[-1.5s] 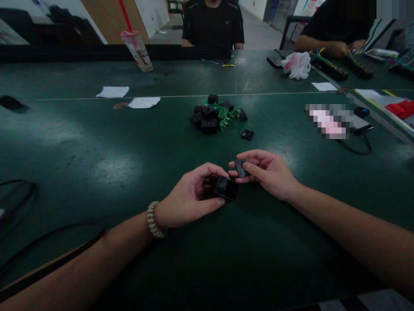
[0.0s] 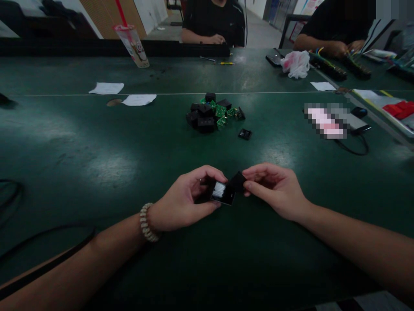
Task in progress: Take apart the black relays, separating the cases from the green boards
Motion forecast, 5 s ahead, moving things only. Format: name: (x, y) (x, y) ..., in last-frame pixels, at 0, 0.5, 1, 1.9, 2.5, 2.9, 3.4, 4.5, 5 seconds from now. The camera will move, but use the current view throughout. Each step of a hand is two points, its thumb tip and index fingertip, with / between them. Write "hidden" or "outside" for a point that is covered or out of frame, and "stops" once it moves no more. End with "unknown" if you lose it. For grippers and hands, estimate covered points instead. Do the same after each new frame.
black square relay cover: (237, 181) (235, 184) (224, 190) (224, 190) (233, 132) (234, 119) stops
black square relay cover: (245, 134) (245, 134) (245, 134) (245, 134) (247, 136) (250, 119) stops
right hand: (243, 188)/(243, 176) (238, 196)/(233, 184) (229, 201)/(223, 191) (233, 201)/(229, 196) (234, 137)/(239, 134) (233, 143)/(230, 140) (223, 133)/(220, 126) (225, 118)/(220, 119) (228, 126)/(223, 120)

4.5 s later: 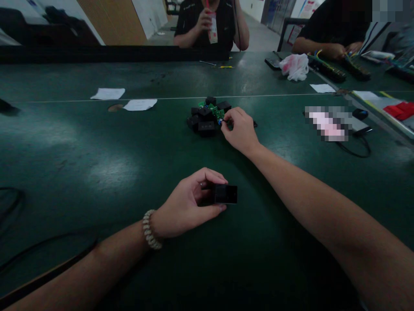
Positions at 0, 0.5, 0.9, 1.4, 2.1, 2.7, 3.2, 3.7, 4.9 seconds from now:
black relay case: (226, 194) (225, 195) (225, 194) (225, 194) (225, 192) (224, 194) (221, 189) (212, 178) (207, 171)
green relay board with blue coil: (222, 124) (224, 129) (228, 147) (243, 172) (239, 176) (239, 173) (239, 173) (242, 184) (235, 195)
left hand: (226, 210)/(224, 188) (226, 210)/(223, 188) (225, 210)/(222, 188) (225, 210)/(223, 189) (225, 210)/(223, 187) (224, 209)/(221, 189) (222, 204)/(219, 183) (218, 191)/(211, 171) (213, 183)/(205, 163)
right hand: (226, 122)/(221, 123) (229, 130)/(224, 124) (231, 149)/(234, 148) (248, 166)/(245, 167) (241, 191)/(241, 170) (242, 183)/(240, 165) (245, 180)/(244, 168) (244, 195)/(245, 177) (240, 210)/(234, 184)

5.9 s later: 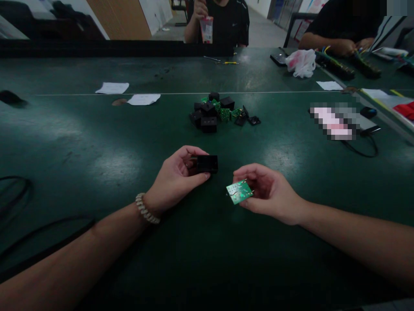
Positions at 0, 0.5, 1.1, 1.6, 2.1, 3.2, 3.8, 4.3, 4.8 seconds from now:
right hand: (240, 211)/(235, 178) (239, 210)/(238, 195) (239, 210)/(237, 192) (237, 212)/(236, 186) (237, 211)/(236, 177) (240, 207)/(243, 190) (240, 211)/(240, 192) (237, 214)/(238, 184) (238, 209)/(235, 187)

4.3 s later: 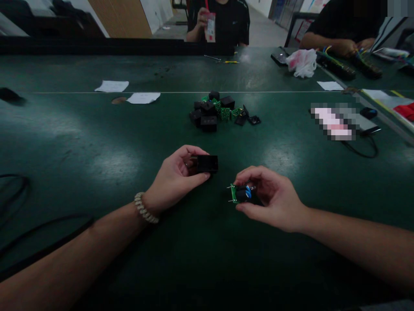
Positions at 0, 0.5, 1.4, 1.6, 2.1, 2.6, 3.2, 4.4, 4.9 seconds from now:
green relay board with blue coil: (241, 194) (240, 195) (236, 192) (237, 192) (236, 192) (239, 189) (242, 185) (239, 187) (240, 189)
right hand: (236, 213)/(237, 184) (237, 209)/(235, 187) (238, 209)/(235, 186) (241, 207)/(234, 187) (242, 198)/(238, 180) (244, 192)/(243, 182) (239, 202)/(244, 176) (240, 206)/(239, 178) (240, 210)/(244, 181)

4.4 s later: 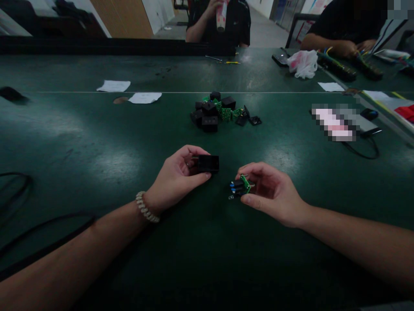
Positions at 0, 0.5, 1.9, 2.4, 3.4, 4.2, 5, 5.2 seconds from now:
green relay board with blue coil: (240, 187) (241, 188) (247, 224) (251, 230) (242, 189) (240, 181) (243, 190) (243, 191)
right hand: (241, 205)/(241, 177) (241, 210)/(245, 180) (241, 199)/(237, 188) (238, 256)/(240, 230) (249, 183)/(238, 179) (249, 189)/(239, 169) (238, 207)/(236, 181) (238, 208)/(237, 184)

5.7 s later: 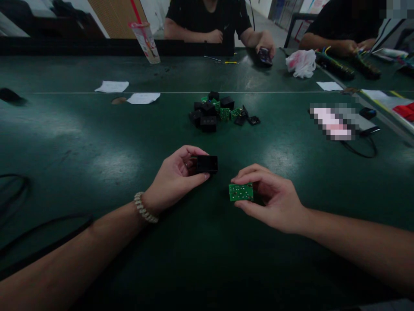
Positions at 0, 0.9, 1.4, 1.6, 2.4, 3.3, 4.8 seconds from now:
right hand: (236, 207)/(234, 187) (237, 209)/(233, 186) (240, 211)/(238, 185) (241, 211)/(240, 188) (241, 210)/(241, 186) (240, 209)/(243, 183) (241, 209)/(238, 190)

